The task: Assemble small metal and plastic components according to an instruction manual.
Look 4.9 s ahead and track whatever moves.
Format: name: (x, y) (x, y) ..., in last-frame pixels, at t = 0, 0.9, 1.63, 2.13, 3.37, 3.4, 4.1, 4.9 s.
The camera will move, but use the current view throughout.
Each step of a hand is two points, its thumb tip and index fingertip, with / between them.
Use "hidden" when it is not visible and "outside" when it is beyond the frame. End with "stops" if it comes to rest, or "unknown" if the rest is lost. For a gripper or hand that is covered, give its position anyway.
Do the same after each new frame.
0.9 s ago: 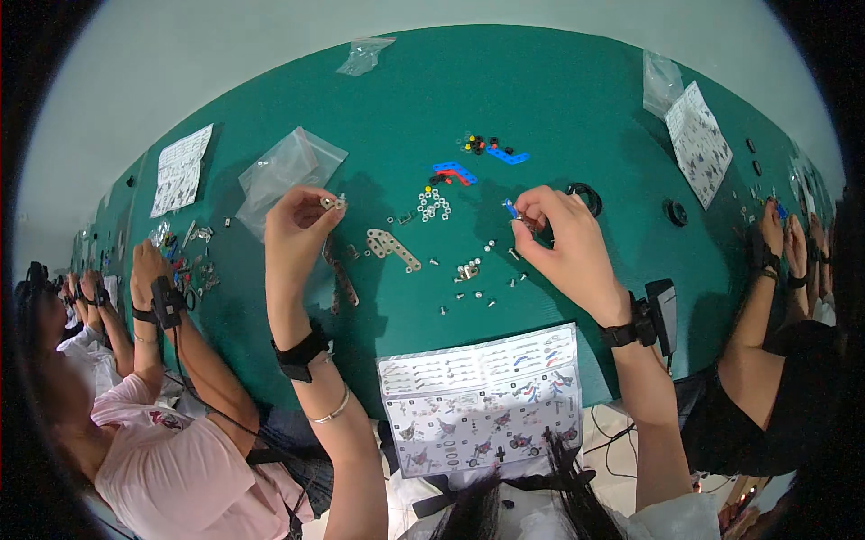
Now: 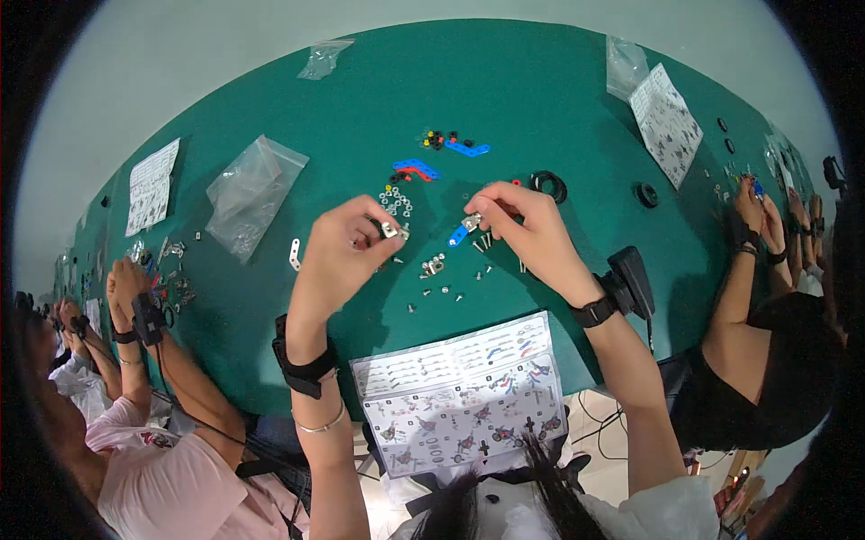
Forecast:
left hand: (397, 240)/(391, 228) (444, 237)/(445, 221) (449, 234)/(448, 215) (443, 231)/(442, 211) (441, 223)/(433, 201) (441, 222)/(433, 201) (442, 232)/(424, 224) (431, 227)/(422, 200)
right hand: (480, 208)/(475, 209) (466, 218)/(457, 221) (472, 214)/(462, 210) (478, 206)/(464, 201) (469, 217)/(459, 202) (469, 216)/(459, 201) (452, 241)/(446, 205) (463, 223)/(459, 211)

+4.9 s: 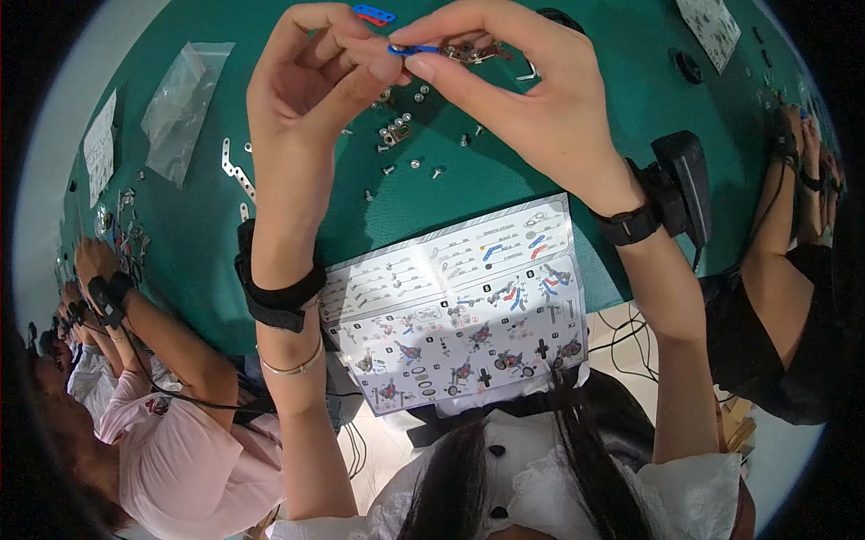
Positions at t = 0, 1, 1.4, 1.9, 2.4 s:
left hand: (377, 70)/(359, 37) (371, 60)/(386, 44) (372, 64)/(386, 48) (370, 63)/(384, 51) (397, 66)/(390, 51)
right hand: (422, 50)/(415, 36) (427, 51)/(421, 32) (429, 57)/(421, 36) (423, 61)/(414, 37) (434, 62)/(440, 45)

